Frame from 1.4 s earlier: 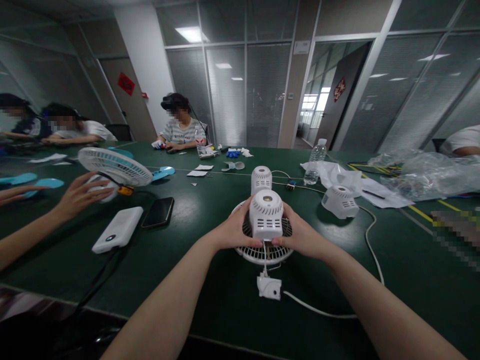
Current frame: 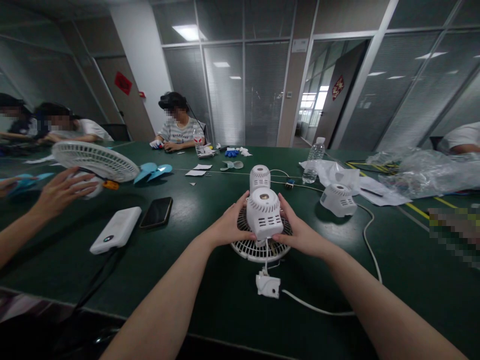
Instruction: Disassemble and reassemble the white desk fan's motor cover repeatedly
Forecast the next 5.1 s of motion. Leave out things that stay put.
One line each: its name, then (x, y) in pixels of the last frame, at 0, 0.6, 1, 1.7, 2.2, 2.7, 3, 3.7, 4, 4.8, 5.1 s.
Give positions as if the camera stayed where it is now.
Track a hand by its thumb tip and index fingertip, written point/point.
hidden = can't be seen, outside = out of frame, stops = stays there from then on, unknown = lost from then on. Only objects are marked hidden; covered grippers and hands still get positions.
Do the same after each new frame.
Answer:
white fan grille with motor and cord: (261, 236) (256, 235) (253, 236) (250, 239) (250, 238) (250, 237) (250, 237) (255, 240) (255, 239) (256, 239) (259, 233)
left hand: (255, 239)/(249, 191) (252, 227)/(249, 192) (240, 204)/(242, 197) (215, 202)/(217, 199) (219, 208)/(220, 205) (217, 206)/(219, 202) (221, 206)/(222, 201) (253, 233)/(251, 205) (252, 231)/(252, 204) (252, 231)/(254, 205) (252, 228)/(250, 204)
right hand: (272, 236)/(280, 193) (267, 232)/(282, 191) (269, 237)/(275, 204) (269, 236)/(276, 206) stops

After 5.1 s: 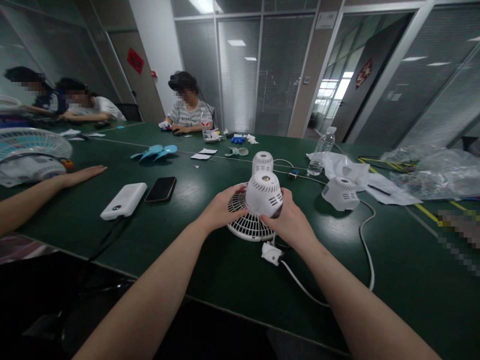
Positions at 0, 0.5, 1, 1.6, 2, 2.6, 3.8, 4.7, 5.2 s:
white fan grille with motor and cord: (253, 216) (253, 216) (255, 216) (255, 215) (255, 215) (255, 216) (251, 214) (382, 260) (380, 259)
white vented motor cover: (264, 196) (258, 198) (257, 198) (250, 198) (251, 198) (259, 198) (263, 198) (417, 248) (411, 233)
left hand: (246, 211)/(247, 188) (238, 204)/(242, 190) (239, 204)/(242, 189) (235, 202)/(239, 187) (238, 202)/(244, 185) (239, 205)/(243, 194) (218, 194)/(219, 188) (219, 197)/(223, 191) (219, 197)/(222, 191)
right hand: (263, 217)/(276, 191) (278, 214)/(272, 201) (279, 215)/(273, 218) (268, 225)/(254, 228) (271, 222)/(259, 225) (281, 210)/(276, 207) (263, 222)/(281, 185) (397, 266)/(471, 249) (407, 245)/(455, 227)

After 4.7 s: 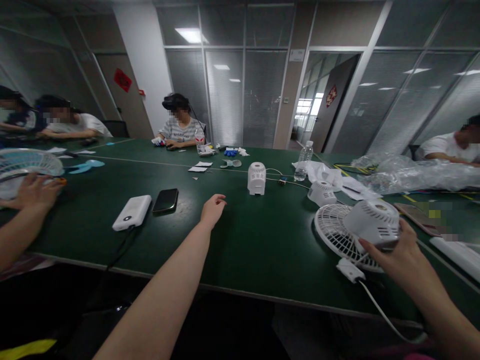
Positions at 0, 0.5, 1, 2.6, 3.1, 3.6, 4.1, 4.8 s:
white fan grille with motor and cord: (353, 237) (350, 235) (354, 237) (354, 237) (322, 228) (256, 213) stops
white vented motor cover: (373, 224) (368, 214) (379, 216) (324, 186) stops
left hand: (223, 202)/(225, 197) (222, 202)/(225, 197) (223, 202)/(225, 197) (224, 203)/(227, 198) (225, 204)/(227, 198) (232, 201)/(234, 197) (240, 204)/(238, 193) (241, 203)/(239, 192)
right hand: (361, 237)/(401, 219) (364, 221)/(390, 206) (375, 223)/(402, 207) (401, 216)/(410, 198) (344, 247)/(344, 228) (271, 225)/(269, 206) (257, 176)/(262, 163) (261, 176)/(264, 163)

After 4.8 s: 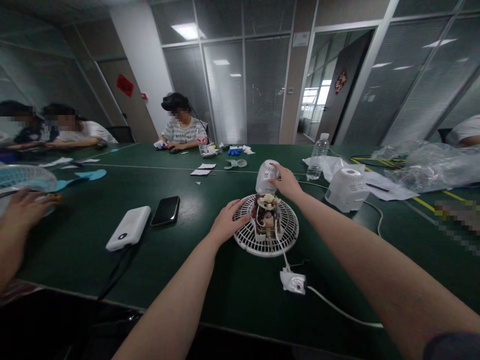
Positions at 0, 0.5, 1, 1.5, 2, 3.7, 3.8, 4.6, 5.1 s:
white vented motor cover: (268, 177) (261, 179) (267, 176) (276, 172) (269, 190) (265, 204) stops
white vented motor cover: hidden (249, 183) (249, 182) (249, 182) (249, 182) hidden (260, 179) (264, 178) (264, 178)
left hand: (249, 215)/(246, 200) (248, 215)/(245, 200) (248, 215)/(245, 200) (248, 215)/(245, 200) (248, 211)/(247, 196) (264, 228)/(247, 188) unknown
right hand: (270, 179)/(273, 164) (264, 180)/(266, 176) (266, 173)/(272, 168) (280, 157)/(285, 160) (265, 179)/(275, 174) unknown

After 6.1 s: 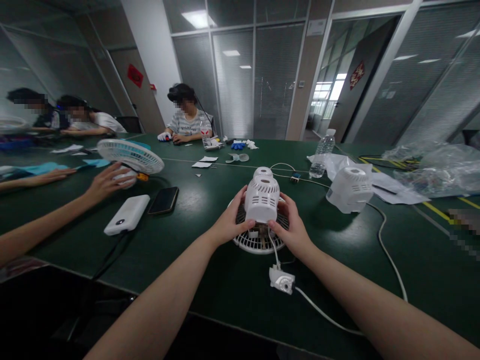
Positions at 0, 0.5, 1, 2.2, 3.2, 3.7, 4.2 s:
left hand: (256, 223)/(247, 186) (255, 221)/(246, 185) (256, 228)/(248, 187) (254, 232)/(249, 187) (257, 236)/(250, 187) (258, 235)/(252, 187) unknown
right hand: (268, 221)/(279, 193) (272, 219)/(281, 194) (273, 223)/(282, 194) (269, 225)/(280, 192) (267, 228)/(279, 194) (263, 229)/(278, 192) (263, 229)/(273, 192)

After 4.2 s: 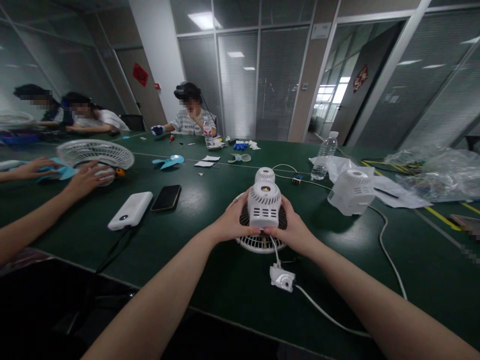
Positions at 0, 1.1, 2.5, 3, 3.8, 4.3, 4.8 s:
right hand: (265, 228)/(276, 191) (270, 229)/(276, 193) (277, 221)/(283, 192) stops

